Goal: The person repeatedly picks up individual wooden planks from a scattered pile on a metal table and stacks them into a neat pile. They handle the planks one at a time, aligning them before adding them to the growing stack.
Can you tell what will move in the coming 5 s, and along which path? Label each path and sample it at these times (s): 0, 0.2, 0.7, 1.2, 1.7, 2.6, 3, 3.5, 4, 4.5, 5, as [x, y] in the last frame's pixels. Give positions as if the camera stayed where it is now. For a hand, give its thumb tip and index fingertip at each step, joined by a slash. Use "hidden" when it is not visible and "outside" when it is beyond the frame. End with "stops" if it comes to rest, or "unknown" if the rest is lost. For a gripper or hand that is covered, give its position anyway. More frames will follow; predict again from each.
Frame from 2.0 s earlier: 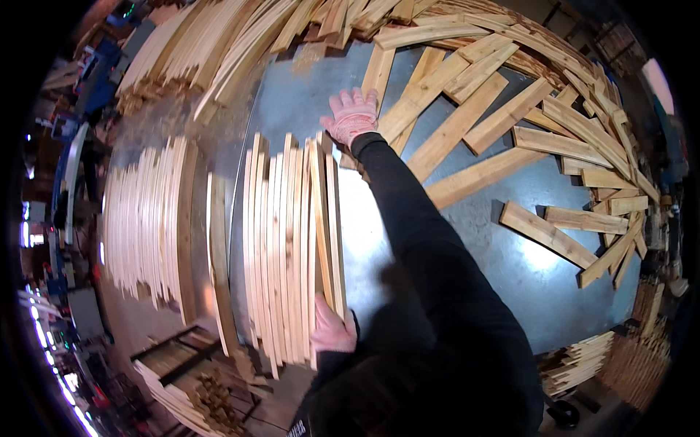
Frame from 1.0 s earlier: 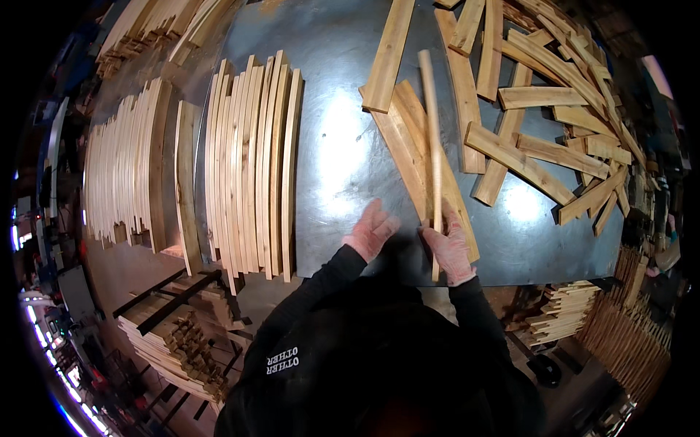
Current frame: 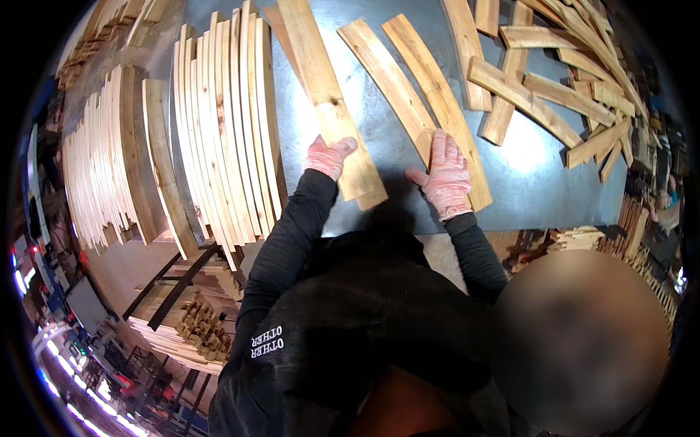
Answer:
wooden plank: [308, 93] [268, 104] [283, 103] hidden hidden hidden hidden hidden hidden hidden hidden
wooden plank: [328, 98] [290, 106] [299, 102] hidden hidden hidden hidden hidden hidden hidden hidden
wooden plank: [394, 93] [373, 108] [306, 110] [282, 107] hidden hidden hidden hidden hidden hidden hidden
wooden plank: [443, 104] [443, 104] [434, 105] [307, 83] [299, 94] hidden hidden hidden hidden hidden hidden
wooden plank: [527, 101] [527, 101] [527, 101] [520, 108] [365, 93] [527, 153] [562, 267] [574, 245] hidden hidden hidden
wooden plank: hidden hidden hidden hidden hidden [496, 55] [459, 53] [445, 55] [522, 160] [364, 82] [340, 71]
wooden plank: hidden hidden hidden hidden hidden hidden hidden hidden [587, 105] [437, 34] [345, 73]
left hand: [351, 141]/[338, 134] [302, 168]/[268, 144] [344, 184]/[313, 147] [316, 140]/[293, 131] [306, 170]/[278, 152] [446, 214]/[467, 177] [462, 95]/[437, 61] [457, 61]/[452, 37] [466, 178]/[466, 163] [363, 118]/[363, 112] [337, 129]/[311, 118]
right hand: [412, 164]/[432, 130] [390, 169]/[402, 131] [428, 121]/[448, 102] [509, 110]/[510, 72] [334, 16]/[339, 20] [496, 176]/[515, 165] [558, 266]/[556, 269] [571, 243]/[570, 242] [578, 157]/[582, 139] [439, 97]/[438, 80] [358, 171]/[354, 135]

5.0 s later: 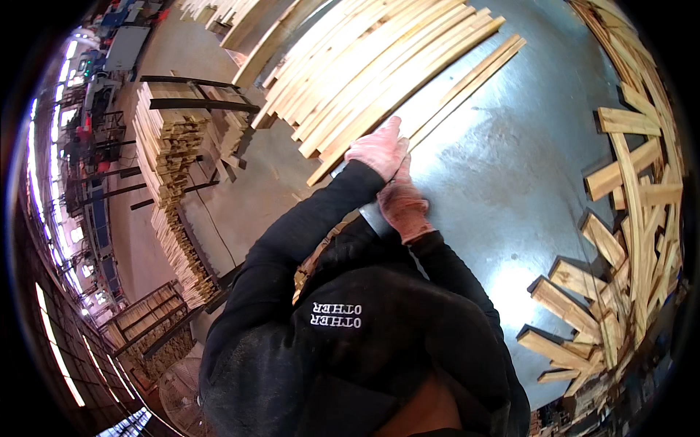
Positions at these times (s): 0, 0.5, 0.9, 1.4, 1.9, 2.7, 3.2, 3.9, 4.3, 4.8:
bundle of wooden planks on edge: [361, 66] [377, 51] [369, 39] [406, 46] [425, 61] [401, 79] [371, 44] [244, 52] stops
pale knotted wooden plank: [273, 38] [273, 38] [273, 38] [273, 38] [273, 38] [273, 38] [292, 13] [187, 86] [138, 167] [162, 143]
wooden plank: hidden hidden hidden [472, 121] [485, 118] [398, 56] [328, 10] [189, 79] [140, 162] [165, 139]
left hand: [401, 140]/[393, 116] [348, 41]/[331, 34] [342, 36]/[327, 26] [369, 44]/[360, 26] [504, 1]/[515, 11] outside [320, 17]/outside [183, 128]/[178, 127] [143, 172]/[143, 181] [158, 152]/[158, 162]
right hand: [387, 181]/[410, 156] [427, 105]/[454, 103] [441, 86]/[458, 98] [472, 94]/[492, 98] [463, 137]/[472, 137] [442, 136]/[468, 128] [449, 142]/[471, 138] [478, 146]/[496, 149] [409, 95]/[427, 75] [382, 72]/[373, 50]

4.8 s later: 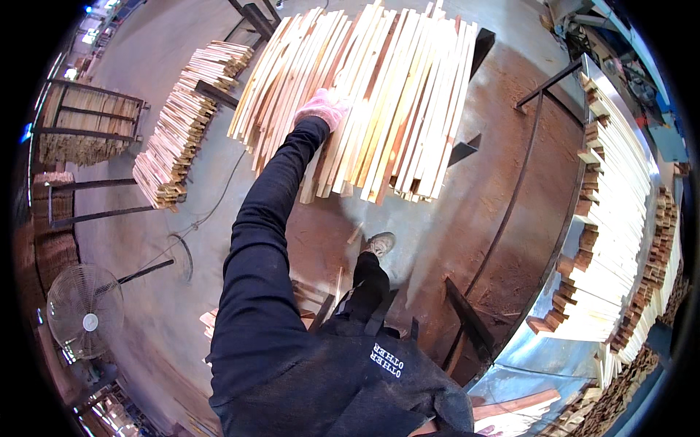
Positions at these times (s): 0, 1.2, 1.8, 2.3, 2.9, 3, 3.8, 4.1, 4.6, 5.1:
bundle of wooden planks on edge: [520, 415] [520, 415] [520, 415] [520, 415] [505, 410] outside [501, 413] [504, 406] [542, 370] [556, 346]
pale knotted wooden plank: [352, 76] [348, 106] hidden hidden hidden hidden hidden hidden hidden hidden
wooden plank: [361, 79] [357, 105] hidden hidden hidden hidden hidden hidden hidden hidden
left hand: [346, 103]/[320, 95] [278, 100]/[266, 97] [354, 87]/[341, 77] [514, 395]/[526, 383] [543, 397]/[546, 386] [582, 433]/[581, 423] [511, 389]/[523, 369] [510, 384]/[522, 357] [552, 343]/[556, 310] [561, 300]/[564, 284]
right hand: [492, 429]/[504, 426] [504, 423]/[512, 422] [500, 399]/[508, 397] outside outside/[521, 430] outside [479, 428]/[483, 425] [479, 422]/[485, 420] [502, 388]/[517, 392] [511, 377]/[524, 371]

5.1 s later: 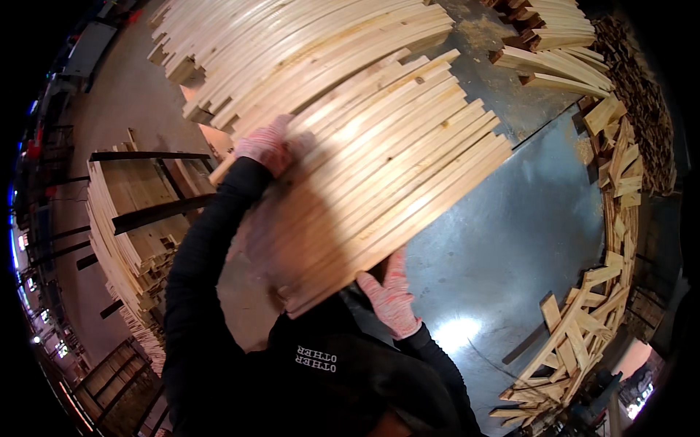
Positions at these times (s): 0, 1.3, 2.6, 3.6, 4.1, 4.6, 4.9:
bundle of wooden planks on edge: [372, 175] [333, 126] stops
wooden plank: [301, 115] [247, 122] [518, 110] [457, 296] [420, 301] [102, 304] [107, 288]
left hand: [301, 140]/[286, 125] [98, 186]/[93, 172] [267, 247]/[273, 239] [482, 295]/[457, 255] [386, 347]/[370, 311] [121, 313]/[112, 313] [127, 305]/[120, 307]
right hand: [358, 276]/[399, 239] [398, 91]/[379, 31] [504, 117]/[505, 115] [408, 344]/[439, 318] [401, 353]/[416, 294] [417, 213]/[419, 187] [409, 244]/[446, 242]

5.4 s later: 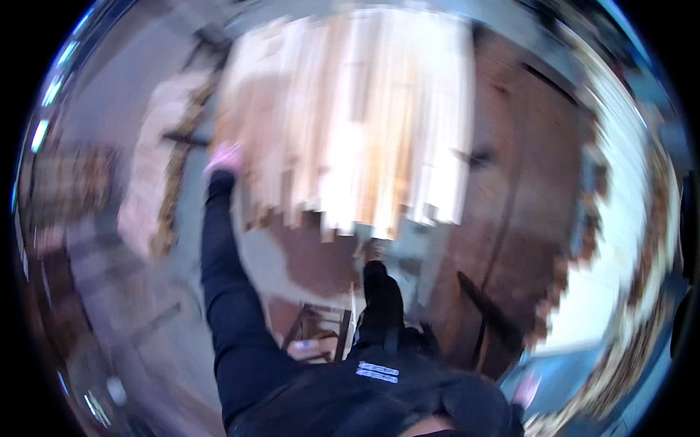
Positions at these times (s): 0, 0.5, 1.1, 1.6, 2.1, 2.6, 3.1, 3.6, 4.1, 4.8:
wooden plank: outside outside outside [474, 419] stops
left hand: [240, 143]/[236, 135] [493, 416]/[505, 410] outside outside outside outside outside outside outside outside
right hand: [532, 368]/[538, 369] outside outside outside outside outside outside outside outside outside

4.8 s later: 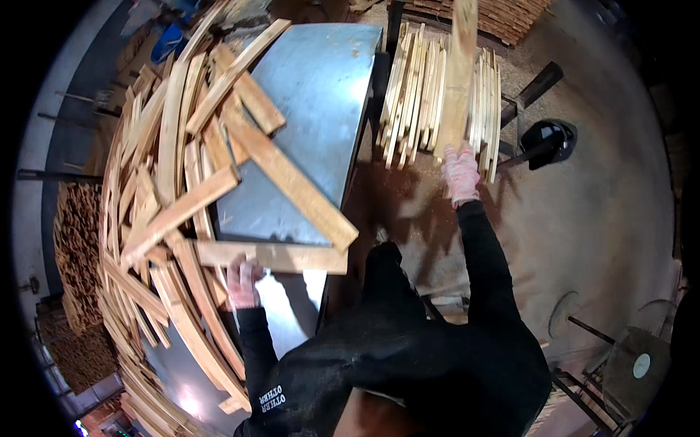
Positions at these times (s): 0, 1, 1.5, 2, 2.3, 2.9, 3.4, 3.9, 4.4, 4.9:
wooden plank: [266, 380] [266, 380] [253, 385] [244, 415] [238, 422] [213, 420] outside outside stops
wooden plank: [209, 387] [209, 387] [209, 387] [196, 381] [189, 375] [210, 417] [221, 424] [224, 418] [224, 418] hidden
wooden plank: [189, 336] [189, 336] [189, 336] [189, 336] [189, 336] [189, 336] [178, 334] outside outside [216, 427]
wooden plank: hidden hidden hidden hidden hidden hidden [214, 339] [221, 335] [198, 364] [237, 410]
left hand: [249, 261]/[246, 253] [267, 305]/[252, 303] [257, 379]/[251, 400] [247, 426]/[237, 405] [259, 428]/[253, 408] [232, 412]/[225, 397] [257, 415]/[250, 428] outside/[259, 435] outside/[263, 431] [252, 425]/[251, 416]
right hand: [448, 145]/[455, 140] [393, 117]/[389, 106] [308, 336]/[273, 322] [202, 346]/[177, 349] [193, 359]/[193, 353] [210, 403]/[201, 395] [192, 334]/[180, 317] [231, 331]/[202, 338] [191, 372]/[190, 363] [208, 381]/[188, 374]

